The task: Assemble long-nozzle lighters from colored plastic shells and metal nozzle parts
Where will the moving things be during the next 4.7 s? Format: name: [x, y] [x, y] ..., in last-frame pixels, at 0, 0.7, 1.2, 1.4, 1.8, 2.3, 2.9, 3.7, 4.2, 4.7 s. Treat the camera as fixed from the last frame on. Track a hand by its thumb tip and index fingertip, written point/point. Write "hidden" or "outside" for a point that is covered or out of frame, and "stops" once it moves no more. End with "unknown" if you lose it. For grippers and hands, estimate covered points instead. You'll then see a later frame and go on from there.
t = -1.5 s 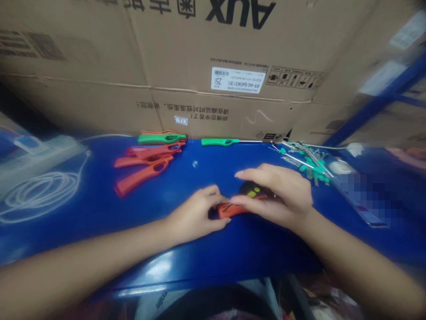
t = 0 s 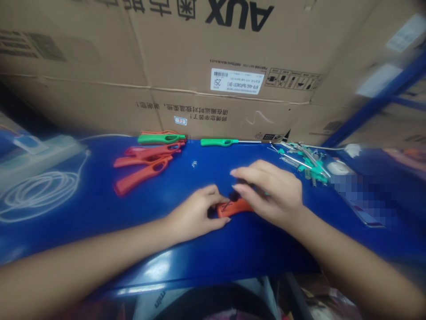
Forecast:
orange long-nozzle lighter: [241, 206] [241, 208] [243, 202] [246, 197] [233, 152] [227, 147] stops
black and yellow screwdriver: [237, 193] [236, 190] [282, 136] [289, 142] [295, 150] [281, 163] hidden hidden [285, 169] [285, 169]
red lighter shell half: [150, 151] [150, 151] [150, 151] [150, 151] [150, 151] [150, 151] [166, 150] [181, 148] [217, 199] [191, 195]
red lighter shell half: [152, 155] [152, 155] [152, 155] [152, 155] [152, 155] [152, 155] [165, 153] [181, 151] [220, 204] [230, 193]
left hand: [227, 219]/[228, 208] [227, 218]/[229, 209] [215, 212]/[224, 203] [218, 202]/[222, 195] [213, 154]/[214, 150] [210, 150]/[209, 143] [178, 151]/[177, 148] [193, 163]/[190, 149] [213, 212]/[216, 184] [195, 200]/[197, 192]
right hand: [239, 185]/[229, 176] [236, 194]/[223, 183] [276, 143]/[277, 133] [284, 147]/[282, 144] [290, 153]/[287, 153] [279, 171]/[272, 167] [275, 169]/[271, 164] [246, 173]/[239, 163] [234, 199]/[236, 200] [242, 178]/[246, 188]

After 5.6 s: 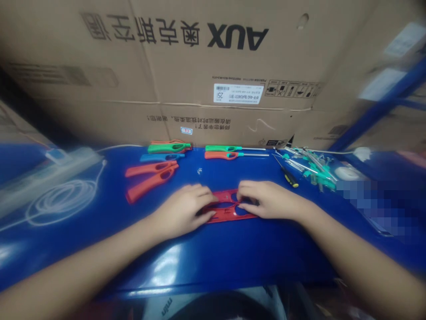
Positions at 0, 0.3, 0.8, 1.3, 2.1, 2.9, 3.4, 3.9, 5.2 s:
red lighter shell half: [227, 215] [225, 210] [222, 212] [222, 212] [222, 212] [229, 210] [228, 211] hidden [218, 207]
metal nozzle with green tip: hidden hidden hidden hidden hidden hidden [297, 154] [264, 159] [249, 203]
left hand: [214, 213]/[219, 205] [211, 203]/[214, 200] [211, 209]/[214, 199] [211, 206]/[214, 201] [213, 208]/[216, 199] [217, 218]/[219, 210] [214, 218]/[217, 212] unknown
right hand: [241, 207]/[242, 205] [239, 206]/[240, 204] [239, 202]/[238, 202] [238, 202]/[238, 203] [238, 200]/[234, 195] [298, 167]/[299, 166] [297, 160]/[298, 159] [262, 163]/[262, 164] [243, 211]/[248, 207]

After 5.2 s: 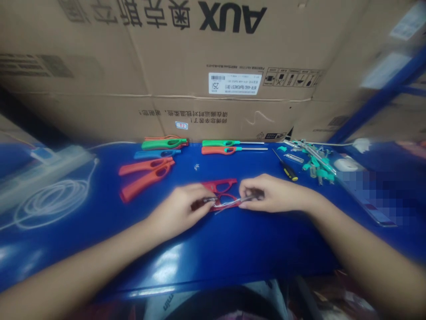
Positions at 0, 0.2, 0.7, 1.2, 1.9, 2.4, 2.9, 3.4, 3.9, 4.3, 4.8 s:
metal nozzle with green tip: [248, 198] [247, 195] [244, 194] [244, 192] [250, 203] [239, 207] [234, 208] [238, 208] [227, 212] [229, 210] [229, 209]
left hand: [212, 203]/[218, 200] [212, 202]/[218, 199] [211, 204]/[218, 200] [211, 205]/[217, 202] [205, 201]/[211, 200] [204, 202]/[212, 203] [205, 202]/[213, 203] [209, 208]/[217, 208] [209, 208]/[217, 209] [209, 208]/[215, 208] [207, 208]/[214, 211]
right hand: [242, 207]/[247, 203] [237, 203]/[250, 200] [237, 197]/[246, 197] [245, 198]/[242, 197] [245, 207]/[243, 210] [242, 207]/[248, 214] [239, 214]/[241, 214] [238, 206]/[242, 208] [232, 217]/[232, 216] [231, 212]/[232, 214] [228, 211]/[233, 213]

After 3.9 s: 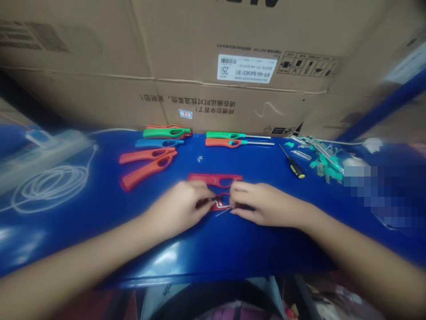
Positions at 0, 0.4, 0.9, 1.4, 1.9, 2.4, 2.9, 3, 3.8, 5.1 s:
red lighter shell half: [216, 204] [217, 203] [216, 203] [216, 203] [219, 205] [219, 203] [219, 203] [219, 202] [220, 199] [221, 196]
metal nozzle with green tip: [230, 206] [232, 205] [233, 203] [232, 203] [252, 198] [251, 197] [250, 196] [251, 196] [253, 197] [262, 194]
left hand: [212, 202]/[220, 203] [212, 202]/[218, 201] [210, 202]/[217, 205] [213, 202]/[217, 206] [211, 213]/[213, 209] [213, 210]/[210, 212] [213, 207]/[217, 205] [212, 207]/[216, 207] [211, 206]/[227, 205] [207, 200]/[225, 199]
right hand: [235, 211]/[235, 210] [235, 207]/[236, 208] [232, 206]/[236, 208] [232, 205]/[234, 208] [233, 202]/[234, 206] [234, 198]/[231, 202] [231, 197]/[228, 201] [232, 198]/[230, 203] [241, 201]/[239, 207] unknown

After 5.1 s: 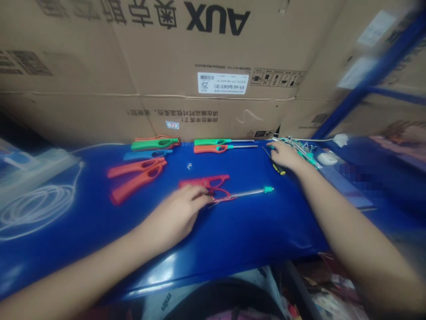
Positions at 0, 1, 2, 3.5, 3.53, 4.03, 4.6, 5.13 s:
small green plastic trigger: hidden [252, 161] [236, 182] [216, 200] stops
left hand: [198, 204]/[215, 201] [202, 202]/[211, 198] [207, 206]/[215, 195] [205, 209]/[210, 201] [205, 209]/[210, 201] [205, 208]/[210, 203] [207, 209]/[217, 198] [202, 210]/[216, 199]

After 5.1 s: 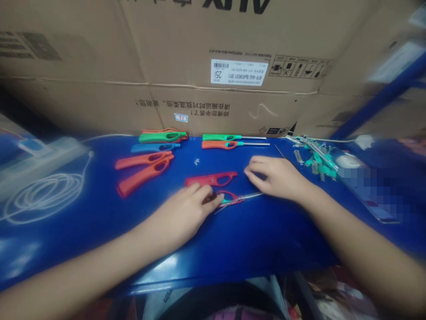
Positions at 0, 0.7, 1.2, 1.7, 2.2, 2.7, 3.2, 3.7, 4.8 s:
red lighter shell half: [220, 202] [221, 202] [215, 202] [217, 204] [214, 209] [217, 205] stops
metal nozzle with green tip: [254, 196] [262, 197] [281, 193] [277, 189] [272, 187] [279, 189] stops
clear gas tank with metal valve: hidden [298, 145] [228, 204] [213, 194] [214, 196] [213, 204] [212, 200] stops
left hand: [209, 208]/[223, 198] [216, 206]/[228, 188] [221, 207]/[228, 197] [215, 199]/[214, 202] [217, 206]/[215, 204] [216, 213]/[215, 208] [219, 206]/[217, 204] stops
right hand: [249, 173]/[247, 176] [292, 152]/[295, 156] [224, 212]/[227, 208] [234, 211]/[232, 212] [233, 207]/[231, 210] [225, 201]/[228, 202] stops

